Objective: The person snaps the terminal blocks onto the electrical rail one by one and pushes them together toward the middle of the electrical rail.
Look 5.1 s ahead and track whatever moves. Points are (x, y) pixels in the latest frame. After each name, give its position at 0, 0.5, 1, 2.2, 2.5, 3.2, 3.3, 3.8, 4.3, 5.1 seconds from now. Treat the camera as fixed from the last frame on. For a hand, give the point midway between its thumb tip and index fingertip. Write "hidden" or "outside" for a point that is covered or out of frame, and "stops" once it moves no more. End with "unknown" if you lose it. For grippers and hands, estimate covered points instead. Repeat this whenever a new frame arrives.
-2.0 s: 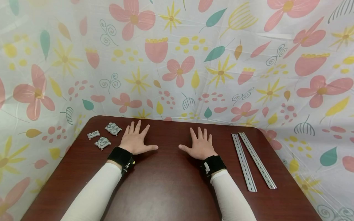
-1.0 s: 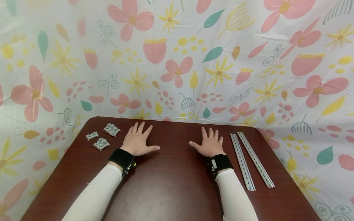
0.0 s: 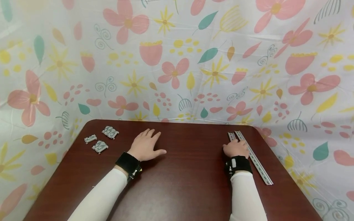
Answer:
silver slotted metal rail: (240, 159) (240, 159) (240, 159) (220, 149) (208, 146) (187, 147) (184, 147) (181, 149) (179, 149) (172, 145)
left hand: (168, 142) (182, 147) (197, 148) (188, 143) (183, 142) (179, 141) (178, 141) (177, 145) (172, 149) (162, 144)
right hand: (237, 143) (242, 150) (243, 154) (222, 148) (212, 147) (190, 148) (188, 148) (184, 149) (184, 149) (189, 149)

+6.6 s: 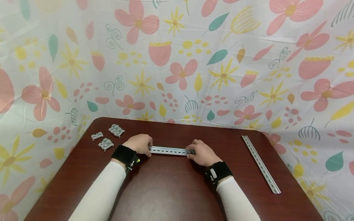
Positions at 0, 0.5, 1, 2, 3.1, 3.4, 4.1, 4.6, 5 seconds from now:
left hand: (156, 152) (155, 153) (155, 153) (149, 136) (129, 131) (127, 131) (126, 133) (124, 131) (123, 131)

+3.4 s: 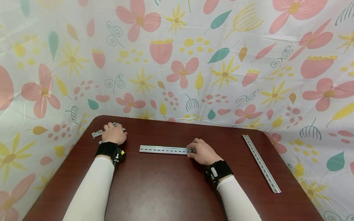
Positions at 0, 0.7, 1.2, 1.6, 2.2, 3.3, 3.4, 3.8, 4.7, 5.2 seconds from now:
gray terminal block: hidden (120, 130) (119, 129) (118, 128) (121, 125) (149, 125) (152, 126) (164, 132) (178, 142) (182, 138)
left hand: (128, 129) (126, 131) (125, 130) (123, 129) (126, 125) (155, 126) (159, 127) (171, 132) (184, 143) (184, 140)
right hand: (192, 152) (192, 152) (192, 152) (192, 153) (192, 153) (192, 152) (192, 151) (188, 148) (186, 145) (190, 140)

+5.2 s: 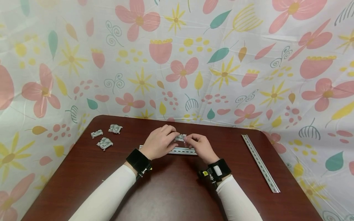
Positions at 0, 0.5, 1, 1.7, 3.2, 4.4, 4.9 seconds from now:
gray terminal block: (181, 138) (180, 137) (179, 135) (183, 130) (184, 135) (174, 141) (172, 140)
left hand: (184, 139) (182, 138) (181, 136) (184, 134) (180, 143) (165, 151) (165, 151)
right hand: (189, 140) (189, 138) (190, 137) (191, 134) (191, 138) (182, 142) (180, 140)

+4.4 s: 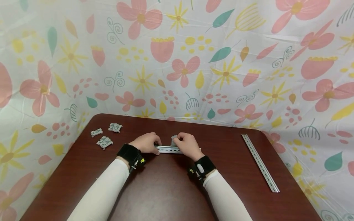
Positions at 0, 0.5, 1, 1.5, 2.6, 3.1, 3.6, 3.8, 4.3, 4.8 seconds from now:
gray terminal block: (174, 141) (172, 139) (171, 144) (171, 147) (171, 148) hidden hidden hidden hidden hidden
right hand: (182, 142) (180, 139) (179, 140) (179, 144) (177, 145) (177, 148) stops

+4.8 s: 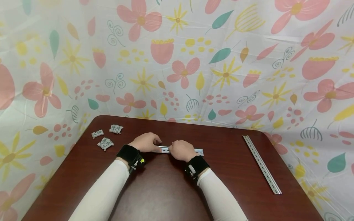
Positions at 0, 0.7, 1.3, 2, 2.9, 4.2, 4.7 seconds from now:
gray terminal block: (118, 129) (119, 129) (119, 129) (119, 128) (129, 123) (154, 129) (162, 133)
left hand: (166, 147) (135, 126) (123, 130) (122, 133) (133, 128) (158, 131) (167, 133)
right hand: (178, 151) (178, 151) (178, 151) (178, 151) (178, 151) (178, 148) (180, 141)

